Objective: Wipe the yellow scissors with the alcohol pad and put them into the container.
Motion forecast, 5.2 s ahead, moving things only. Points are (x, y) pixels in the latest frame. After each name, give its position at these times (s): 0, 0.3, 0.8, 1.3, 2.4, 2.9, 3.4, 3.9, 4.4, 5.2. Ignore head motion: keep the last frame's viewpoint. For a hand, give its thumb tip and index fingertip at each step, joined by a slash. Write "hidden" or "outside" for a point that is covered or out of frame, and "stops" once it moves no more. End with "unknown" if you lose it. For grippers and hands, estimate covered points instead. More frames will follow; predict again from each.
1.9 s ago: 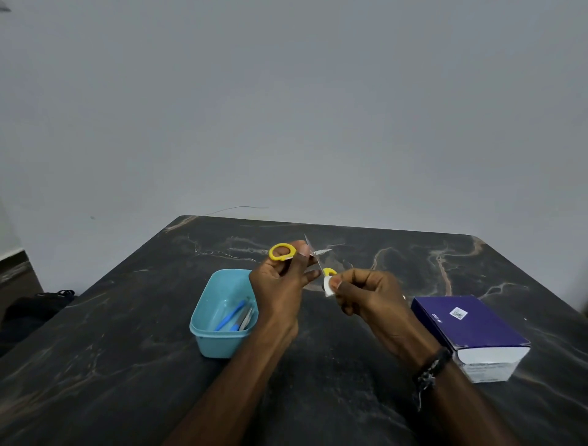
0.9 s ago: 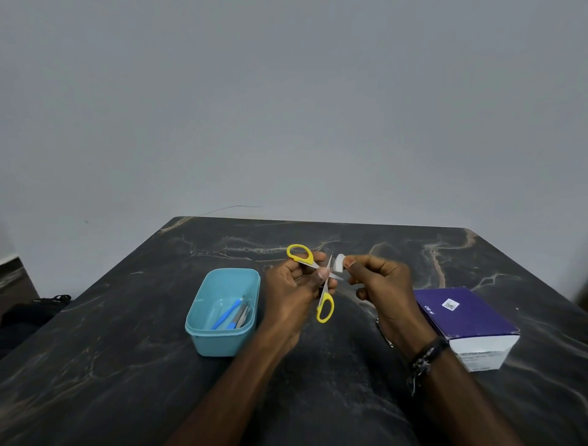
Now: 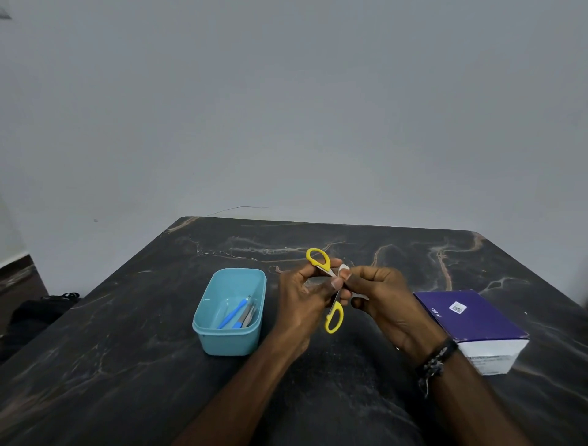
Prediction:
yellow-handled scissors: (334, 285) (331, 284) (328, 282) (326, 283) (316, 273) (325, 276) (329, 280) (330, 281) stops
left hand: (341, 276)/(342, 264) (339, 275)/(341, 263) (335, 275)/(336, 268) (336, 275)/(335, 269) (320, 267)/(313, 264) (324, 270)/(316, 265) (329, 275)/(323, 269) (331, 276)/(323, 269) (331, 275)/(324, 269) (337, 279)/(327, 265)
right hand: (341, 271)/(333, 285) (342, 270)/(333, 279) (338, 272)/(333, 282) (337, 272)/(331, 283) (346, 269)/(339, 272) (341, 272)/(334, 274) (340, 271)/(332, 274) (339, 271)/(333, 282) (337, 271)/(333, 281) (343, 270)/(338, 272)

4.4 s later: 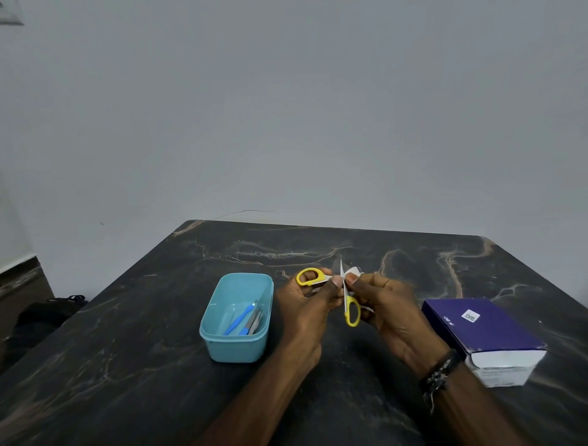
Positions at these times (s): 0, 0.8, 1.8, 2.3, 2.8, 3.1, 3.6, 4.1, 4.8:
yellow-handled scissors: (338, 287) (339, 291) (326, 268) (341, 279) (340, 283) stops
white alcohol pad: (353, 274) (353, 276) (352, 281) (351, 279) (347, 281) (352, 282) (352, 278) (368, 268) (363, 271)
left hand: (340, 281)/(333, 275) (345, 285)/(335, 270) (331, 273)/(320, 263) (342, 282)/(330, 268) (345, 289)/(336, 271) (346, 290)/(336, 279) (339, 286)/(329, 276) stops
right hand: (346, 276)/(342, 287) (352, 276)/(347, 278) (350, 276)/(347, 287) (349, 275)/(341, 276) (348, 279)/(341, 284) (350, 277)/(346, 290) (352, 274)/(345, 284) (366, 266)/(364, 270) (362, 271)/(358, 275)

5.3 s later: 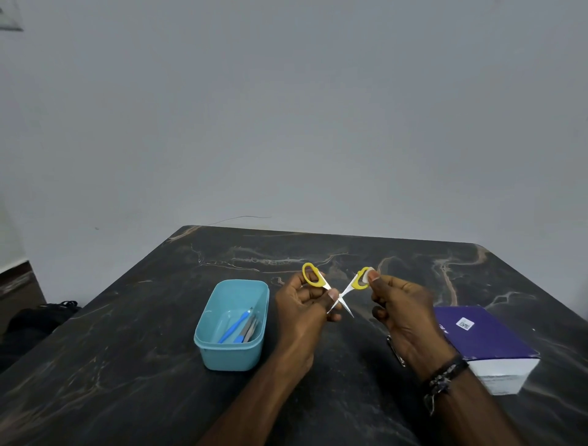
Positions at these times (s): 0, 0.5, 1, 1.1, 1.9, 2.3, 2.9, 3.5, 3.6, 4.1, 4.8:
yellow-handled scissors: (338, 291) (319, 273) (313, 269) (317, 272) (335, 285) (335, 285) (339, 284) (348, 292) (349, 293) (351, 293) (355, 301)
white alcohol pad: (368, 275) (352, 282) (346, 287) (342, 294) (339, 298) (341, 299) (339, 292) (346, 285) (347, 283) (350, 281) (359, 274)
left hand: (335, 291)/(327, 279) (325, 279)/(313, 271) (313, 269)/(314, 260) (317, 271)/(319, 262) (331, 285)/(336, 270) (330, 286)/(336, 266) (332, 289)/(341, 272) (341, 295)/(347, 276) (344, 295)/(348, 277) (347, 296)/(346, 273) (350, 305)/(355, 282)
right hand: (367, 272)/(362, 279) (351, 279)/(348, 286) (344, 283)/(340, 286) (340, 289)/(336, 290) (337, 295)/(333, 296) (340, 295)/(336, 299) (340, 288)/(333, 289) (348, 281)/(341, 280) (348, 281)/(342, 279) (351, 278)/(346, 279) (357, 271)/(351, 276)

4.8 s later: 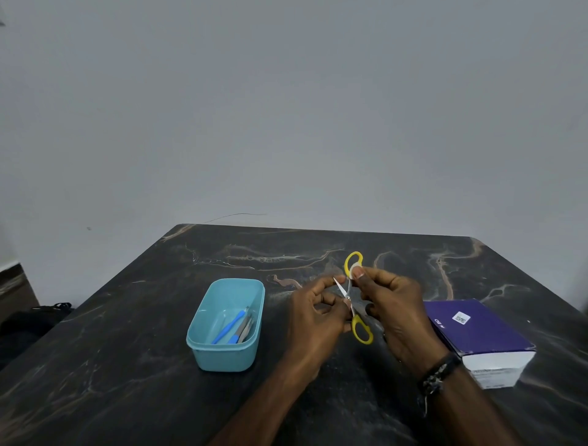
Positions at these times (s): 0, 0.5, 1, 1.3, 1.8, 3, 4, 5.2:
yellow-handled scissors: (351, 298) (354, 300) (354, 302) (355, 304) (327, 278) (313, 276) (316, 281) (333, 281)
white alcohol pad: (355, 270) (363, 267) (366, 266) (369, 264) (361, 270) (330, 302) (333, 301) (344, 286)
left hand: (346, 302)/(350, 278) (348, 303)/(354, 280) (348, 303)/(354, 282) (349, 304)/(356, 285) (320, 280)/(315, 261) (316, 271)/(308, 263) (316, 277)/(311, 267) (335, 293)/(332, 260)
right hand: (352, 267)/(346, 272) (361, 264)/(353, 272) (363, 264)/(356, 272) (367, 262)/(360, 270) (357, 267)/(351, 280) (328, 298)/(327, 308) (331, 298)/(329, 304) (342, 284)/(337, 287)

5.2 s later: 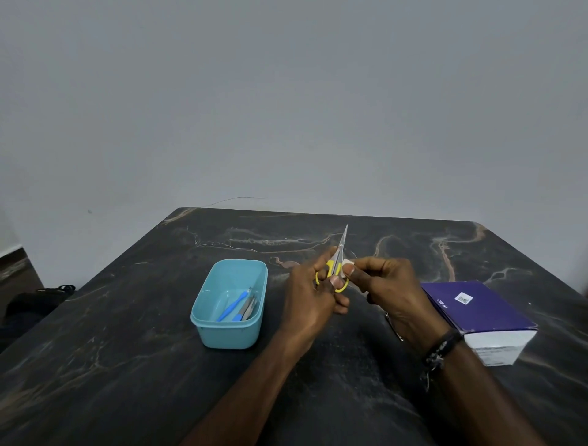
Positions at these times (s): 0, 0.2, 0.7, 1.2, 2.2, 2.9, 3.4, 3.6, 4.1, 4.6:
yellow-handled scissors: (336, 262) (341, 264) (349, 270) (350, 270) (357, 279) (354, 279) (350, 262) (328, 248) (298, 245) (325, 264)
white alcohol pad: (347, 267) (348, 263) (353, 258) (353, 256) (364, 250) (365, 250) (378, 244) (359, 251) (335, 274) (333, 269)
left hand: (338, 274)/(336, 242) (342, 277)/(333, 242) (350, 283)/(338, 244) (359, 281)/(359, 259) (365, 290)/(366, 276) (359, 282)/(357, 282) (349, 266)/(341, 253) (321, 243)/(302, 229) (294, 235)/(280, 228) (320, 249)/(311, 235)
right hand: (345, 265)/(340, 267) (347, 261)/(346, 260) (352, 252)/(347, 265) (352, 254)/(346, 263) (362, 246)/(356, 257) (362, 245)/(354, 259) (374, 240)/(364, 252) (356, 248)/(349, 259) (336, 270)/(329, 279) (335, 266)/(328, 274)

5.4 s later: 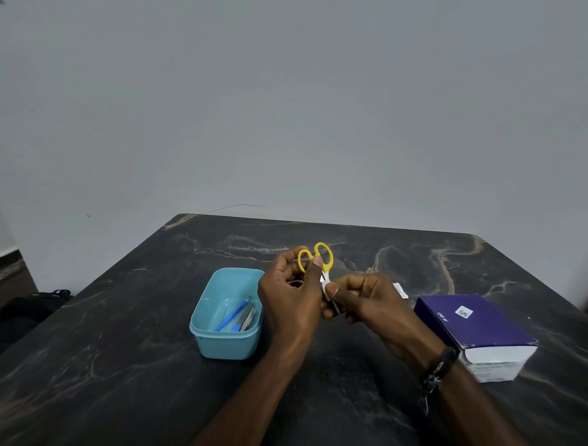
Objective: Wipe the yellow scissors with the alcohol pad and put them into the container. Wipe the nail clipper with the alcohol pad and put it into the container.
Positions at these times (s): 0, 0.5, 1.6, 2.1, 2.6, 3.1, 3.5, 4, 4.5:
yellow-handled scissors: (322, 275) (323, 273) (288, 238) (245, 263) (235, 322) stops
white alcohol pad: (328, 290) (329, 290) (321, 306) (353, 263) (375, 249) (397, 240) (407, 237) (393, 239) (367, 254)
metal nail clipper: (395, 340) (395, 340) (395, 340) (395, 340) (395, 340) (395, 340) (379, 321) (360, 300) (327, 278)
left hand: (317, 259)/(310, 251) (318, 257)/(308, 248) (287, 229)/(270, 224) (241, 263)/(248, 255) (227, 321)/(249, 295) (354, 300)/(357, 305) (396, 308)/(386, 315) (373, 306)/(363, 294) (344, 260)/(335, 266)
right hand: (328, 284)/(321, 293) (328, 284)/(321, 295) (318, 302)/(317, 313) (353, 259)/(344, 269) (380, 246)/(367, 250) (401, 240)/(394, 237) (411, 238)/(405, 234) (395, 239)/(391, 235) (370, 252)/(366, 249)

